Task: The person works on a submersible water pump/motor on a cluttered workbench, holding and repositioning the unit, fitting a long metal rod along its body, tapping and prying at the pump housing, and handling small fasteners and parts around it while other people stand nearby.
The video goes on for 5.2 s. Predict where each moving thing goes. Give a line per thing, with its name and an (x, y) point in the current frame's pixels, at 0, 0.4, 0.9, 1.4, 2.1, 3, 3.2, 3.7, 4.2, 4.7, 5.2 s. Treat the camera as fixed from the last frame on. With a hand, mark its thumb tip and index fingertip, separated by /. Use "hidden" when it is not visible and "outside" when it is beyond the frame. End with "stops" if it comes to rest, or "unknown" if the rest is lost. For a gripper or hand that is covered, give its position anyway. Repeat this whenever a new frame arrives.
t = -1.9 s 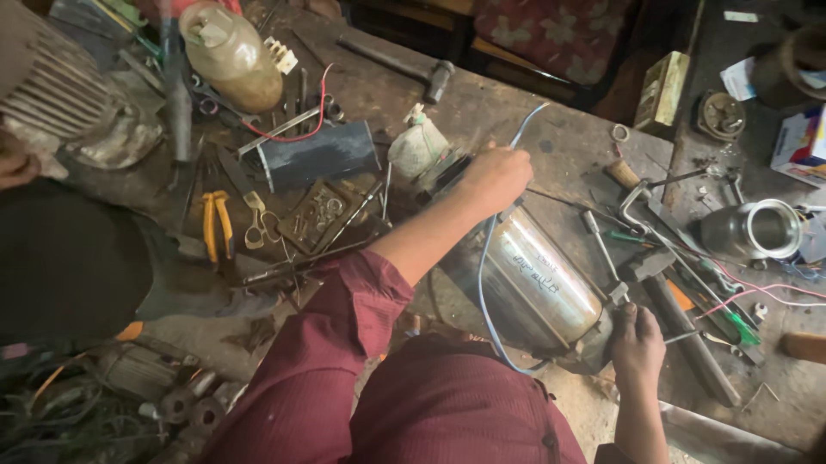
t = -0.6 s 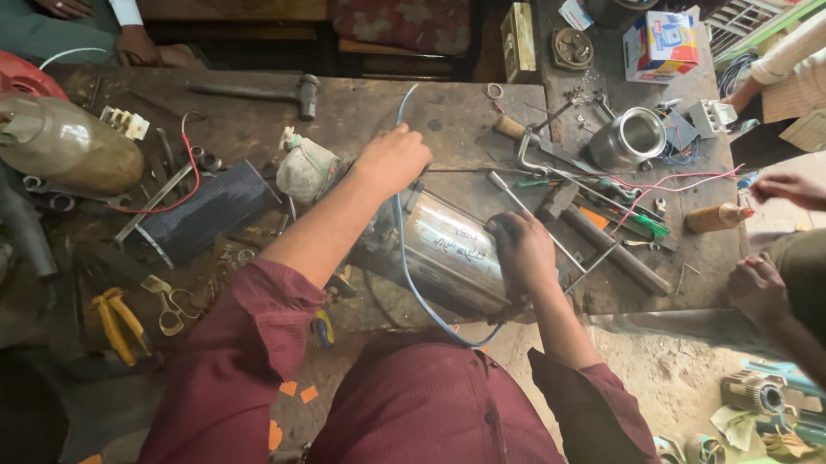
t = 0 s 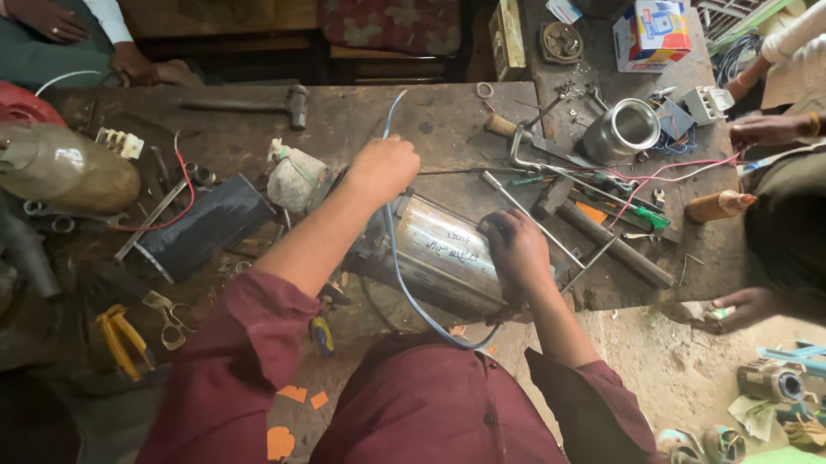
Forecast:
steel submersible pump with blue cable: (419, 242) (418, 242) (419, 243) (420, 243) (422, 245) (419, 246) (418, 246) (420, 246) (412, 250) (406, 245) (402, 245)
left hand: (399, 169)/(400, 170) (400, 165)/(400, 167) (398, 165)/(401, 168) (397, 166)/(400, 168) (397, 180)/(399, 172) (404, 182)/(399, 178) (403, 187)/(397, 181) (396, 183)/(399, 181) (394, 189)/(400, 183) (397, 198)/(396, 179) (393, 196)/(390, 173)
right hand: (487, 228)/(488, 221) (485, 226)/(486, 222) (484, 225)/(486, 222) (481, 224)/(485, 217) (473, 221)/(479, 217) (474, 227)/(478, 216) (475, 222)/(479, 214) (475, 220)/(482, 211) (471, 225)/(477, 213) (462, 228)/(473, 220) (464, 225)/(472, 216)

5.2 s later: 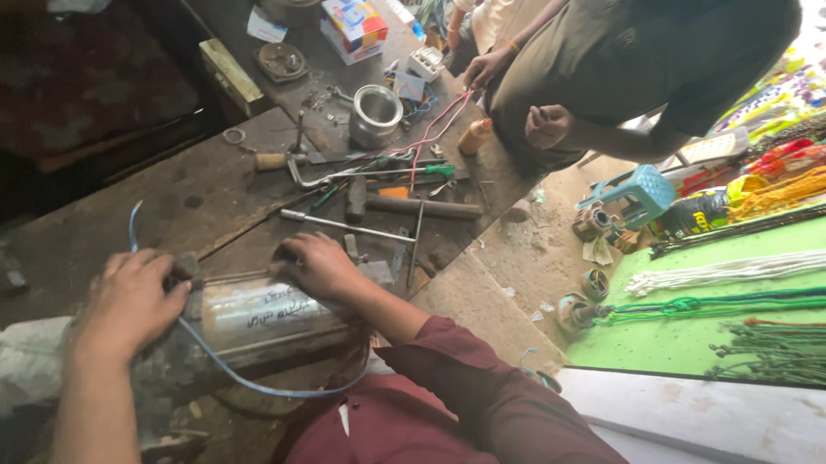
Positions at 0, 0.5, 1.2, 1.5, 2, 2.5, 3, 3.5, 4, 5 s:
steel submersible pump with blue cable: (226, 329) (227, 331) (229, 330) (228, 330) (232, 329) (233, 327) (236, 324) (234, 329) (239, 325) (246, 320)
left hand: (185, 288)/(168, 266) (186, 286)/(167, 264) (185, 290)/(167, 270) (185, 290)/(164, 271) (188, 287)/(174, 270) (188, 286)/(173, 265) (184, 287)/(178, 273) (185, 289)/(177, 271) (190, 281)/(176, 269) (185, 289)/(179, 280)
right hand: (274, 272)/(279, 258) (271, 274)/(277, 261) (268, 273)/(271, 257) (275, 269)/(272, 252) (277, 265)/(274, 251) (271, 272)/(273, 255) (269, 268)/(273, 257) (263, 270)/(268, 253) (266, 267)/(265, 251) (372, 260)/(373, 254)

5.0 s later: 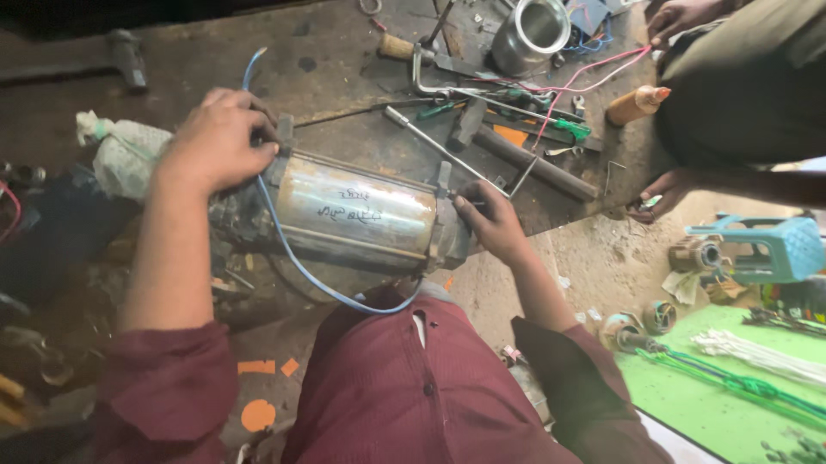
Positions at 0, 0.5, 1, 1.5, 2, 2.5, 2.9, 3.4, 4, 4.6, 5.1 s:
steel submersible pump with blue cable: (316, 206) (314, 205) (322, 202) (318, 203) (317, 202) (321, 204) (318, 201) (325, 203) (330, 201) (335, 207) (336, 208)
left hand: (273, 152)/(270, 141) (272, 147)/(261, 131) (276, 141)/(267, 124) (276, 142)/(268, 127) (276, 140)/(268, 128) (276, 141)/(270, 129) (278, 142)/(271, 128) (356, 156)/(356, 151) (370, 169)/(369, 165) (381, 168)/(370, 157) (380, 170)/(371, 161)
right hand: (458, 199)/(462, 193) (451, 192)/(454, 187) (450, 179)/(456, 177) (446, 182)/(457, 169) (447, 183)/(455, 177) (452, 177)/(457, 175) (449, 179)/(456, 179) (446, 186)/(457, 183) (463, 192)/(457, 185) (463, 197)/(455, 186) (452, 196)/(453, 185)

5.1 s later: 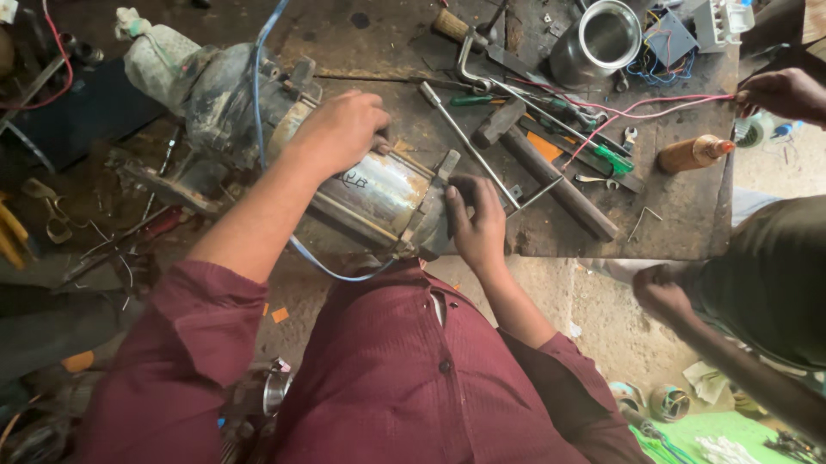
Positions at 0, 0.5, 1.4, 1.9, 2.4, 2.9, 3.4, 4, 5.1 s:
steel submersible pump with blue cable: (329, 168) (319, 160) (321, 160) (324, 164) (330, 164) (328, 165) (324, 167) (304, 158) (310, 159)
T-handle socket wrench: (470, 146) (470, 146) (470, 146) (470, 146) (470, 146) (470, 146) (470, 146) (466, 152) (513, 195)
left hand: (386, 144)/(380, 132) (322, 85)/(324, 76) (277, 90)/(282, 73) (276, 87)/(284, 69) (277, 77)/(287, 69) (279, 80)/(286, 78) (283, 91)/(284, 75) (285, 98)/(280, 87) (303, 89)/(296, 71)
right hand: (449, 191)/(455, 181) (448, 183)/(457, 184) (447, 191)/(457, 183) (454, 192)/(461, 185) (459, 192)/(463, 185) (460, 194)/(463, 187) (464, 196)/(463, 191) (491, 212)/(492, 202) (532, 272)/(531, 237)

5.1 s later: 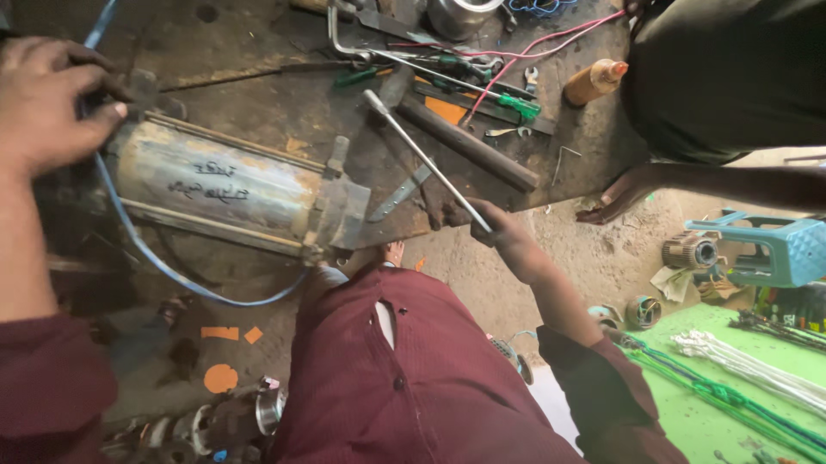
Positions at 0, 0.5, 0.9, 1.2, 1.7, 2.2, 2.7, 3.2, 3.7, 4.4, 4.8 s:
steel submersible pump with blue cable: (174, 180) (182, 176) (182, 176) (182, 176) (186, 175) stops
T-handle socket wrench: (429, 161) (362, 121) stops
small steel spanner: (530, 80) (530, 80) (527, 66) (524, 54) (408, 150) (351, 178) (375, 137) (342, 183) (375, 147) stops
left hand: (144, 102)/(128, 83) (108, 152)/(102, 134) (138, 301)/(130, 297) (165, 309)/(158, 300) (142, 126)/(128, 105) (141, 110)/(131, 104) (142, 114)/(133, 107) (139, 109)/(129, 103) (140, 108)/(128, 101) (134, 111)/(126, 104) (141, 110)/(128, 104)
right hand: (462, 236)/(457, 199) (522, 107)/(524, 95) (501, 79)/(526, 71) (505, 57)/(527, 46) (437, 147)/(442, 129) (365, 179)/(371, 168) (384, 95)/(386, 93) (358, 194)/(361, 179) (392, 76)/(391, 71) (382, 149)/(384, 124) (406, 98)/(402, 77)

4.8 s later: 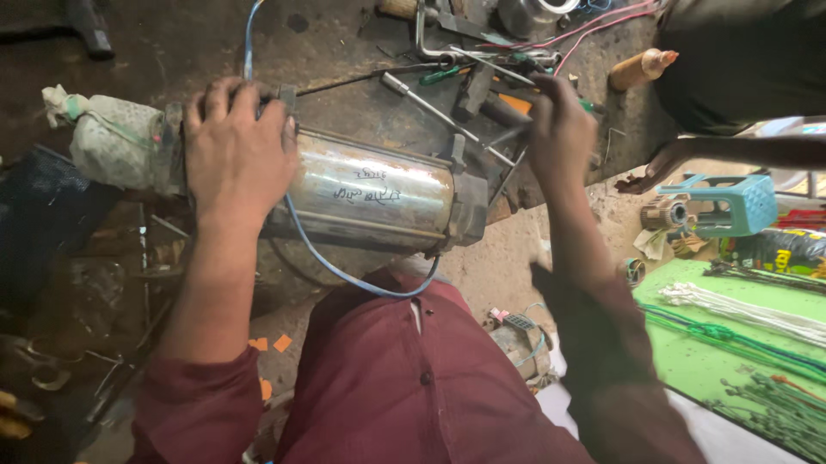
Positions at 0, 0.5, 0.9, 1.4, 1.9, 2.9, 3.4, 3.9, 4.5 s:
small steel spanner: (503, 138) (481, 170) (484, 171) (477, 150) (497, 184) (482, 154) (504, 137) hidden hidden
right hand: (535, 96)/(529, 77) (498, 173)/(506, 148) (505, 170)/(514, 138) (496, 86)/(491, 71) (520, 160)/(528, 133) (507, 116)/(496, 88) (536, 92)/(536, 64) (501, 164)/(510, 134) (497, 139)/(490, 121)

